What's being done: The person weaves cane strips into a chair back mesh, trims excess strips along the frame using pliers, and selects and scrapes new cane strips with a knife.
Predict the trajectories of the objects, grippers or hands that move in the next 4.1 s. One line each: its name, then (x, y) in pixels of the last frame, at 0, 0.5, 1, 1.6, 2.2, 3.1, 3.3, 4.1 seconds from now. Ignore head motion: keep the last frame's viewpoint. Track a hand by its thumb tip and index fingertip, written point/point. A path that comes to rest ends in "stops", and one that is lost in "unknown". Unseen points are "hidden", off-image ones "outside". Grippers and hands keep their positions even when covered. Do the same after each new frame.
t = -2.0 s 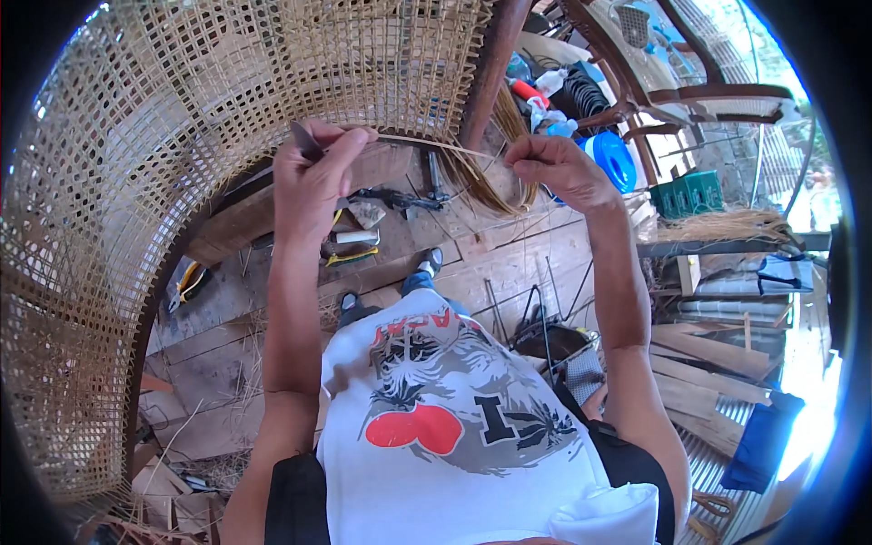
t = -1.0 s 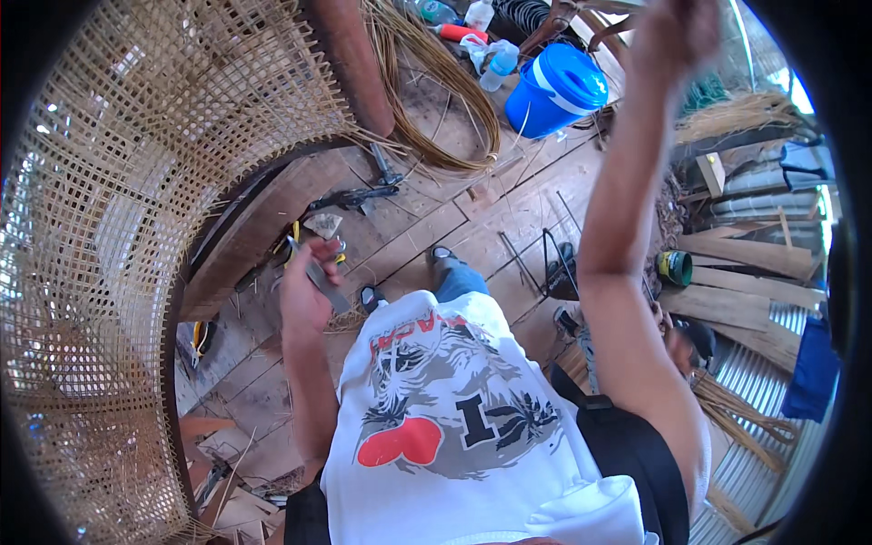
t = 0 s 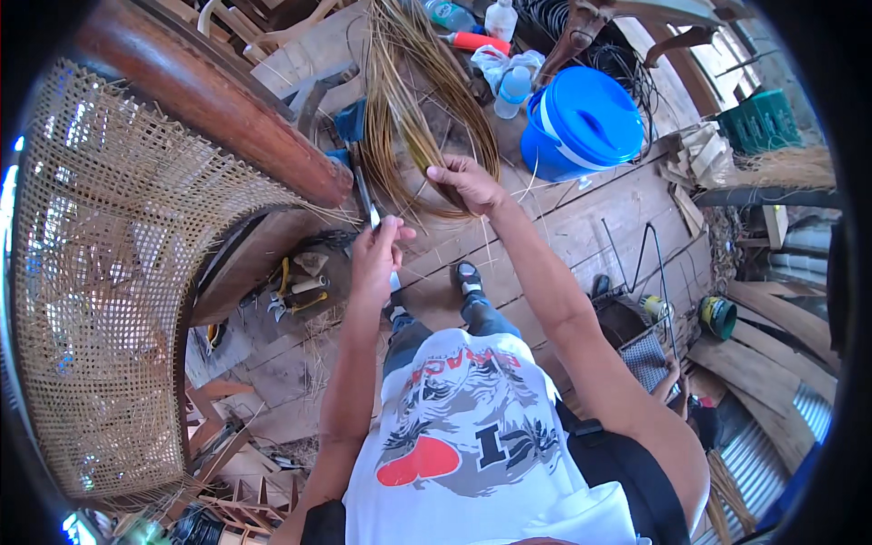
small metal knife: (383, 245) (398, 179) (409, 161) (414, 159) (414, 155) (402, 156) (404, 158) (416, 166)
left hand: (364, 221)/(375, 228) (385, 149)/(389, 156) (415, 148)/(399, 151) (419, 147)/(412, 143) (429, 151)/(417, 147) (410, 157)/(389, 153) (413, 147)/(395, 154) (418, 151)/(408, 155)
right hand: (402, 179)/(396, 180) (422, 162)/(410, 156) (442, 153)/(430, 150) (452, 147)/(439, 146) (437, 157)/(430, 157) (443, 155)/(435, 151) stops

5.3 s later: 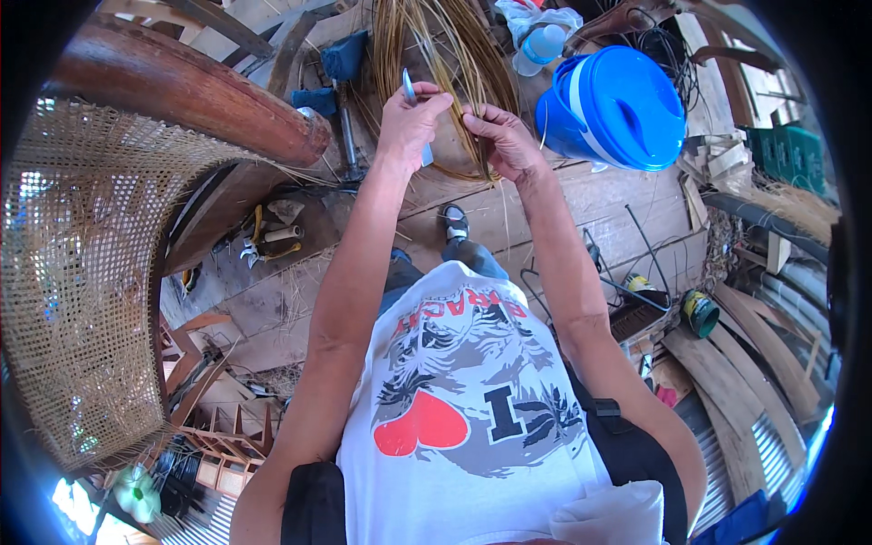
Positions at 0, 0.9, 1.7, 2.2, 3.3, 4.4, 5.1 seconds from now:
small metal knife: (416, 116) (406, 119) (417, 111) (411, 108) hidden (402, 127) (370, 213)
coiled bundle of cane strips: (443, 79) (442, 83) (443, 79) (447, 77) (450, 73) (436, 96) (436, 96)
long cane strip: hidden hidden hidden hidden (424, 74) (400, 75) (395, 141)
left hand: (422, 98)/(415, 96) (425, 105)/(411, 103) (423, 105)/(405, 97) (418, 108)/(414, 112) (407, 117)/(402, 122) (398, 109)/(401, 106) (358, 194)/(366, 212)
right hand: (444, 120)/(439, 114) (442, 126)/(434, 115) (444, 121)/(442, 121) (443, 126)/(438, 124) (414, 140)/(413, 137) (410, 133)/(411, 127) (436, 203)/(442, 158)

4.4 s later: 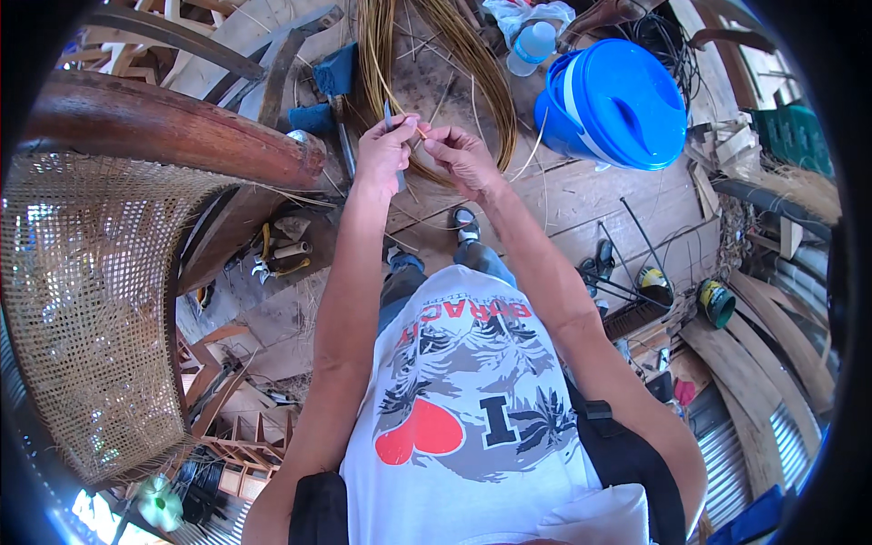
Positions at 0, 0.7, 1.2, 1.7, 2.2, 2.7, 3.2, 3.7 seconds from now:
small metal knife: (392, 142) (367, 231) hidden hidden hidden hidden hidden hidden
long cane strip: (386, 89) (387, 157) (369, 230) (326, 336) (292, 440) (291, 445) (296, 436) (301, 440)
left hand: (387, 124)/(390, 120) (354, 213)/(364, 230) (308, 459)/(305, 461) (314, 473)/(314, 472) (275, 462)/(277, 462) (263, 472)/(266, 476) (263, 471)/(265, 473) (297, 451)/(299, 446)
right hand: (401, 147)/(403, 141) (435, 214)/(436, 168) (437, 222)/(427, 190) (322, 365)/(319, 348) (310, 423)/(315, 417) (333, 402)/(340, 399) (349, 383)/(356, 376) (298, 441)/(293, 429)

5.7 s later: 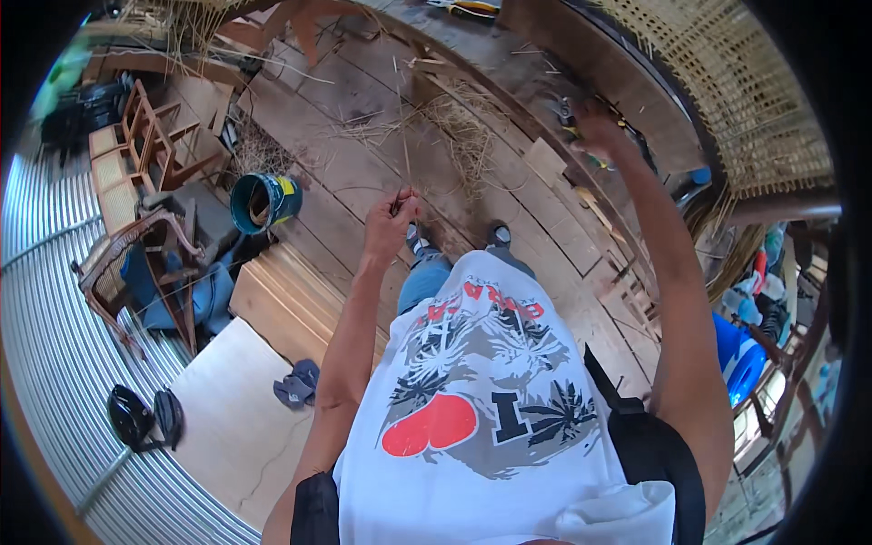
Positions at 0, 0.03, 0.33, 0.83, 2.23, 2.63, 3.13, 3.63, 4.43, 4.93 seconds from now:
small metal knife: (396, 206) (395, 205) (398, 212) (434, 230) (407, 269) (420, 249) (482, 235) (533, 226) (536, 228) (531, 218)
long cane strip: (403, 129) (402, 129) (409, 154) (454, 187) (428, 234) (450, 231) (462, 227) (551, 220) (556, 215) (546, 203)
yellow and black pliers: (578, 125) (578, 125) (593, 117) (494, 181) (542, 138) (554, 120) stops
black spokeshave scraper: (638, 143) (638, 143) (638, 143) (638, 143) (638, 143) (638, 143) (638, 143) (699, 244) (698, 246) (698, 236)
left hand: (390, 203)/(392, 197) (388, 204)/(390, 198) (390, 208)/(392, 204) (426, 227)/(428, 222) (400, 255)/(400, 250) (399, 216)/(401, 212) (417, 212)/(419, 215) (535, 212)/(532, 221) (543, 220)/(529, 224) (537, 207)/(530, 209)
right hand: (536, 126)/(549, 88) (538, 123)/(551, 86) (556, 119)/(565, 90) (467, 184)/(454, 171) (499, 127)/(525, 110) (567, 174)/(580, 163) (647, 220)/(655, 215) (644, 214)/(654, 203) (645, 217)/(648, 207) (633, 209)/(640, 209)

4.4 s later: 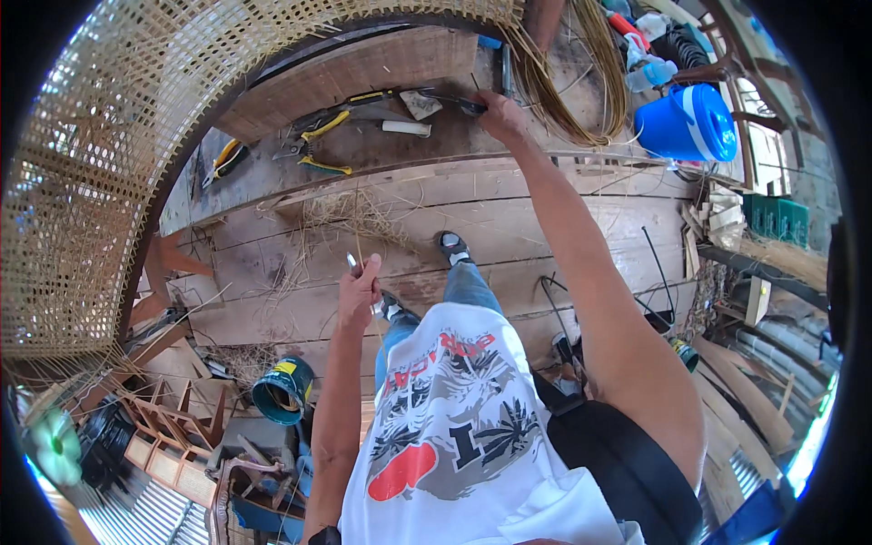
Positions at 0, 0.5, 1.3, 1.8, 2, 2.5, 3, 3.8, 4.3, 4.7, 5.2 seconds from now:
small metal knife: (357, 270) (349, 264) (409, 177) (358, 247) (335, 293) (260, 376) (295, 382) (377, 393) hidden hidden hidden
long cane strip: (360, 238) (346, 238) (354, 229) (360, 223) (333, 268) (284, 397) (351, 354) (449, 346) (425, 356) (381, 396) (360, 407)
black spokeshave scraper: (466, 105) (466, 90) (460, 118) (411, 205) (367, 274) (372, 352) (380, 383) (413, 356) (395, 354) (401, 342) (401, 332)
left hand: (352, 259)/(349, 274) (340, 254)/(342, 257) (406, 179)/(407, 178) (357, 256)/(357, 247) (334, 306)/(331, 295) (243, 362)/(253, 366) (339, 363)/(327, 352) (379, 393)/(368, 381) (378, 389)/(377, 387) (343, 429)/(342, 427) (295, 425)/(287, 415)
right hand: (457, 115)/(450, 104) (439, 124)/(448, 114) (435, 141)/(435, 139) (399, 222)/(401, 222) (345, 303)/(352, 299) (338, 374)/(344, 369) (357, 412)/(363, 411) (391, 380)/(397, 379) (380, 379)/(385, 383) (379, 363)/(385, 370) (379, 356)/(387, 358)

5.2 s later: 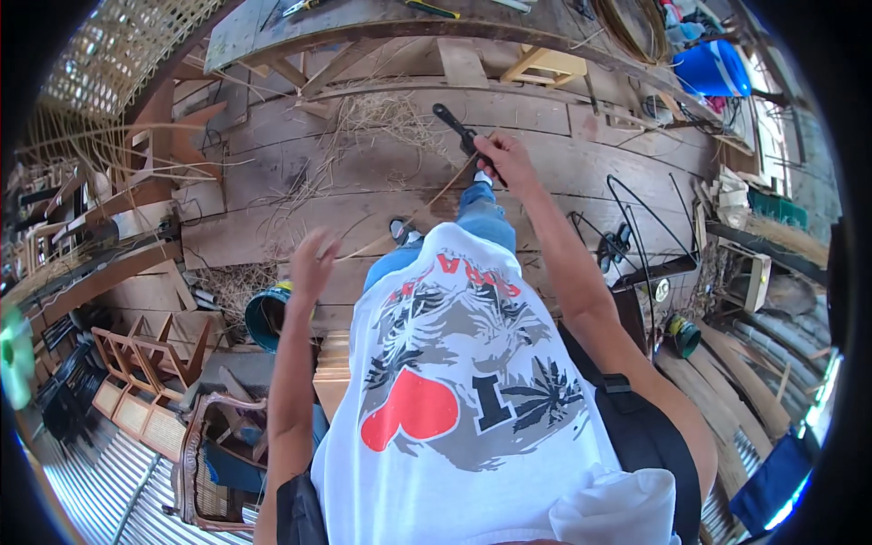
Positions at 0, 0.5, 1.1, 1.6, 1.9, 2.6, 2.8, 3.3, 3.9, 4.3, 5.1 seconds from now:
small metal knife: hidden hidden (394, 192) (379, 199) (370, 203) hidden hidden hidden hidden (433, 193) (408, 228)
long cane strip: (416, 215) (438, 181) (459, 144) (423, 210) (409, 179) (313, 280) (352, 213) (411, 124) (438, 128) (482, 141) (448, 200)
black spokeshave scraper: (469, 142) (453, 154) (436, 161) (507, 139) (411, 160) (602, 113) (519, 119) (446, 173) (449, 189) (452, 172) (465, 170)
left hand: (317, 247)/(309, 233) (389, 208)/(382, 214) (383, 196)/(377, 193) (316, 283)/(317, 286) (362, 211)/(358, 205) (256, 294)/(259, 298) (297, 221)/(288, 224) (345, 89)/(338, 88) (408, 63)/(400, 40) (432, 194)/(427, 206) (395, 230)/(386, 239)
right hand: (453, 143)/(458, 154) (435, 149)/(440, 164) (415, 160)/(424, 174) (484, 136)/(489, 151) (390, 161)/(403, 174) (575, 111)/(573, 118) (502, 116)/(503, 121) (438, 188)/(453, 185) (432, 187)/(445, 190) (437, 171)/(440, 182) (448, 168)/(451, 184)

